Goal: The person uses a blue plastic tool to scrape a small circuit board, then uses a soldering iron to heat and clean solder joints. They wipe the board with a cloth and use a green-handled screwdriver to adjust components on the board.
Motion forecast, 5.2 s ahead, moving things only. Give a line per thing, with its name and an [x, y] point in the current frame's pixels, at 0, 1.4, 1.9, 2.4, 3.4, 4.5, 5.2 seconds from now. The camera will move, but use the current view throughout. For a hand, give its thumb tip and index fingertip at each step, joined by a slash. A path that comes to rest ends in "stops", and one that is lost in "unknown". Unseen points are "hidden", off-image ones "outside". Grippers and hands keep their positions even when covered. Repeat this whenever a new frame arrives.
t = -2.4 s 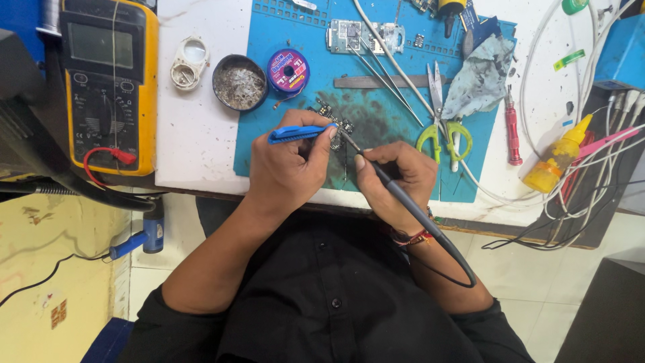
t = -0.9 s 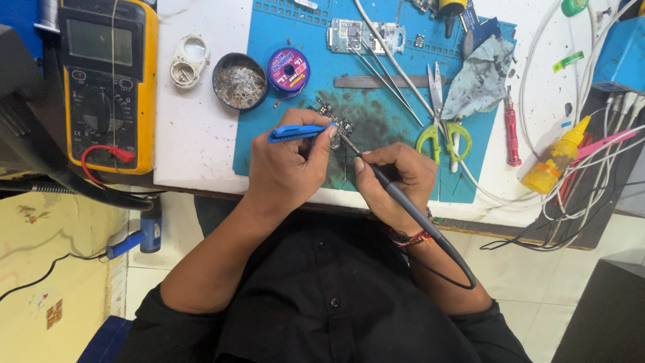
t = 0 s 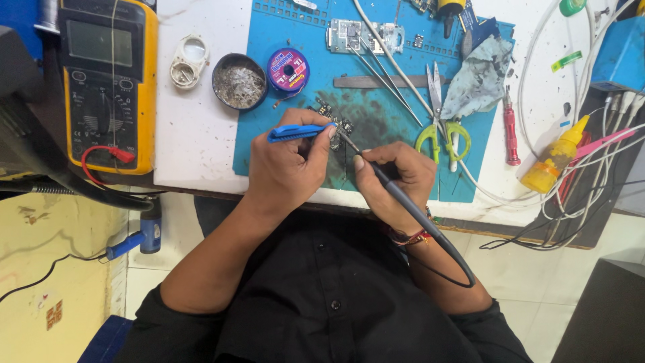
blue plastic pry tool: [300, 131] [188, 189] [220, 250] [267, 188] [348, 24] stops
grey soldering iron: [405, 201] [333, 92] hidden hidden hidden hidden hidden
stained light blue cloth: [480, 81] [480, 81] [480, 81] [480, 81] [357, 230] [331, 196] [335, 189]
metal tweezers: [390, 87] [390, 87] [390, 87] [390, 87] [390, 87] [457, 159] [431, 169]
left hand: [331, 129]/[322, 124] [227, 186]/[208, 176] [243, 253]/[234, 239] [280, 207]/[282, 210] [365, 217]/[359, 174] [327, 177]/[345, 163] [323, 182]/[308, 148]
right hand: [361, 157]/[369, 156] [273, 66]/[296, 53] unknown

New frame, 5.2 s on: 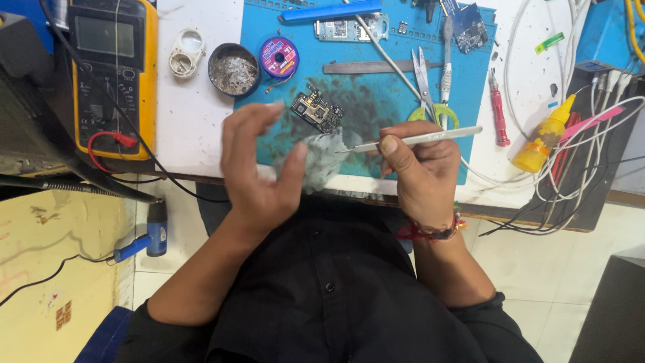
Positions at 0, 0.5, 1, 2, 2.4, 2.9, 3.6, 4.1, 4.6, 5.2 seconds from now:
stained light blue cloth: [321, 161] [326, 188] [315, 183] [328, 175] [339, 161] [331, 142] [329, 139] [330, 141] stops
metal tweezers: [413, 140] [391, 203] [362, 205] [348, 190] [372, 163] [369, 148] [369, 145] [370, 146] stops
left hand: [305, 148]/[290, 116] [327, 164]/[331, 157] [316, 152]/[324, 148] [333, 170]/[349, 161] [325, 162]/[325, 154] [323, 133]/[322, 116] stops
right hand: [387, 144]/[385, 135] [354, 197]/[360, 181] [343, 191]/[344, 187] [335, 182]/[339, 158] [350, 154]/[350, 138] [347, 139]/[346, 127] stops

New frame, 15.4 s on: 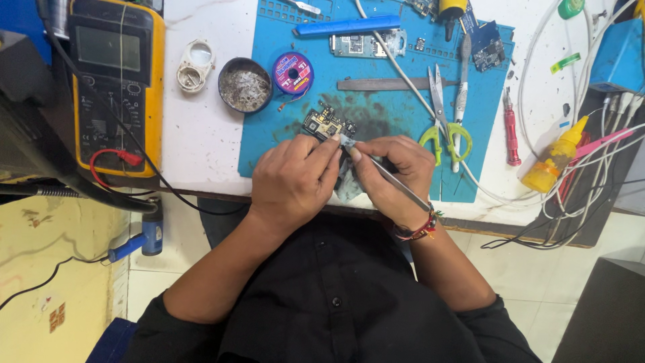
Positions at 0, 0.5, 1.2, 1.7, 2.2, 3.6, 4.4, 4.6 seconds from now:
stained light blue cloth: [348, 175] [347, 177] [354, 163] [349, 168] stops
small black circuit board: [328, 125] [326, 126] [337, 132] [336, 140] stops
left hand: [338, 156]/[337, 139] [337, 156]/[336, 140] [333, 147]/[333, 98] [343, 157]/[327, 116] stops
right hand: [356, 152]/[362, 144] [358, 152]/[364, 145] [372, 149]/[378, 142] [357, 152]/[364, 142] stops

